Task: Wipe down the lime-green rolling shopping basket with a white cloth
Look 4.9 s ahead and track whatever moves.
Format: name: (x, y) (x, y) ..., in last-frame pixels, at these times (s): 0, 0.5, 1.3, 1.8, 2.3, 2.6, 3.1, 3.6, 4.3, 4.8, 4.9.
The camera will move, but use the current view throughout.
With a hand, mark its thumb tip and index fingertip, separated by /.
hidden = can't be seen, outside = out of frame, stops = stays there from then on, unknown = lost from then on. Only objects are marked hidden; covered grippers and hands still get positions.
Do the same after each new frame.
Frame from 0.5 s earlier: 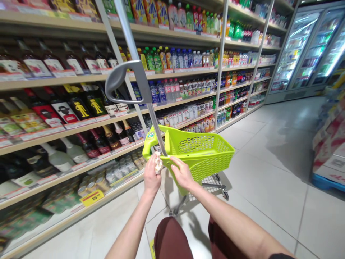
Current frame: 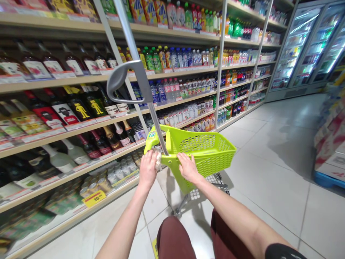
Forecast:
white cloth: (158, 160) (161, 159) (182, 166) (188, 152) (202, 154) (193, 156) (212, 154) (215, 155) (204, 154) (190, 162) (190, 169)
left hand: (154, 164)/(159, 153) (156, 162)/(161, 153) (181, 171)/(186, 164) (187, 162)/(185, 148) (183, 168)/(182, 154) (184, 169)/(183, 157) (184, 170)/(182, 157) (183, 171)/(182, 158) (191, 172)/(190, 159) (176, 168)/(176, 161) (181, 170)/(180, 162)
right hand: (181, 165)/(176, 155) (184, 166)/(178, 155) (187, 166)/(181, 155) (186, 156)/(187, 145) (204, 160)/(197, 154) (197, 163)/(190, 157) (214, 161)/(208, 152) (218, 160)/(212, 153) (206, 157)/(200, 152) (193, 166)/(187, 158) (191, 174)/(186, 163)

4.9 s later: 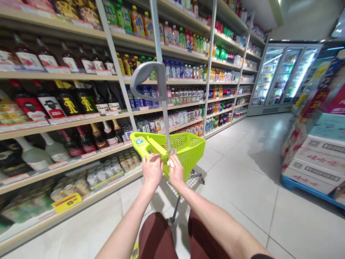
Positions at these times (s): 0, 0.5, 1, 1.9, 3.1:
lime-green rolling shopping basket: (174, 153) (166, 160) (166, 161) (169, 164) (164, 136)
white cloth: (171, 162) (174, 158) (187, 155) (182, 156) (170, 135)
left hand: (162, 161)/(163, 155) (168, 167)/(164, 155) (176, 162)/(174, 153) (171, 165)/(170, 152) (158, 156)/(160, 143)
right hand: (172, 166)/(168, 156) (181, 163)/(173, 155) (189, 154)/(186, 152) (183, 164)/(180, 154) (173, 137)/(169, 131)

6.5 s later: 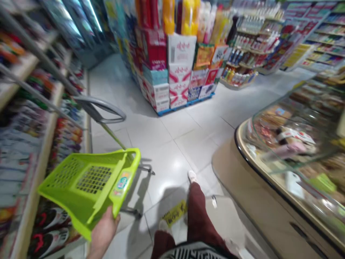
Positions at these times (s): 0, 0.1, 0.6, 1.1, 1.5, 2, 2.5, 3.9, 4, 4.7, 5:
lime-green rolling shopping basket: (89, 186) (92, 183) (131, 165) (163, 164) (195, 183) (206, 182) (205, 174) stops
white cloth: hidden hidden (159, 144) (163, 167) (200, 170) (216, 167) (215, 160) (205, 170) (212, 169) (221, 169) (209, 179)
left hand: (117, 212)/(112, 206) (124, 206)/(121, 198) (153, 188)/(149, 178) (160, 177)/(159, 169) (195, 185)/(193, 180) (202, 186)/(200, 177) (201, 178)/(195, 173) (208, 172)/(204, 167) (213, 173)/(210, 168) (221, 172)/(220, 168) (211, 183)/(210, 178)

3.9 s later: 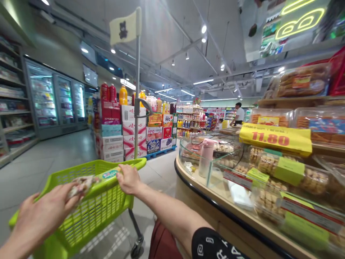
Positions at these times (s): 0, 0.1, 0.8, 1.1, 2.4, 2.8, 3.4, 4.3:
lime-green rolling shopping basket: (86, 201) (82, 202) (86, 203) (88, 206) (82, 211) (76, 212) (59, 218) (55, 227)
white cloth: (82, 186) (94, 182) (112, 177) (69, 195) (59, 200) (95, 196) (96, 196) (75, 204)
left hand: (85, 189)/(84, 184) (94, 188)/(94, 182) (111, 183)/(114, 177) (69, 204)/(77, 193) (51, 209)/(58, 203) (87, 208)/(93, 198) (87, 207)/(94, 195) (71, 213)/(75, 202)
right hand: (118, 172)/(120, 163) (117, 175)/(117, 166) (122, 182)/(117, 169) (124, 183)/(118, 170) (119, 181)/(114, 174) (132, 172)/(128, 167) (122, 176)/(121, 169) (118, 189)/(116, 187)

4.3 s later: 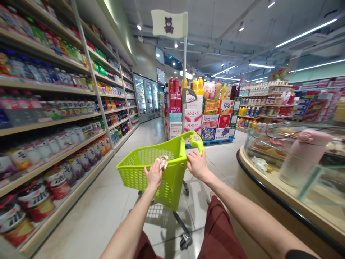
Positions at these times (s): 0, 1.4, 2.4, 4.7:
lime-green rolling shopping basket: (157, 171) (161, 174) (160, 173) (163, 164)
white cloth: (163, 163) (169, 168) (172, 167) (161, 169)
left hand: (162, 167)/(162, 161) (165, 174)/(168, 167) (169, 174)/(170, 165) (158, 173)/(159, 166)
right hand: (188, 162)/(186, 160) (186, 167)/(182, 160) (186, 168)/(182, 161) (183, 155)/(179, 152)

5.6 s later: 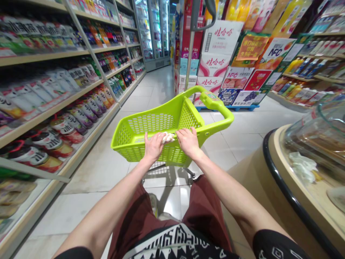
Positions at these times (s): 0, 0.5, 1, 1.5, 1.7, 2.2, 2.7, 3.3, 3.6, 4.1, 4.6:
white cloth: (168, 137) (151, 140) (125, 145) (165, 130) (178, 129) (182, 128) (214, 121) (208, 122) (179, 143) (175, 143) (164, 144)
left hand: (163, 143)/(166, 135) (147, 147)/(150, 138) (122, 149)/(123, 142) (164, 135)/(164, 126) (175, 141)/(173, 122) (142, 150)/(144, 140) (153, 149)/(155, 137) (154, 150)/(157, 138) (153, 150)/(157, 138) (147, 152)/(151, 140) (131, 157)/(132, 143)
right hand: (178, 136)/(175, 134) (181, 134)/(177, 132) (183, 129)/(180, 127) (169, 133)/(172, 121) (171, 132)/(174, 121) (184, 133)/(178, 126) (213, 126)/(212, 117) (206, 131)/(205, 122) (180, 148)/(175, 142) (175, 149)/(170, 143) (162, 149)/(158, 141)

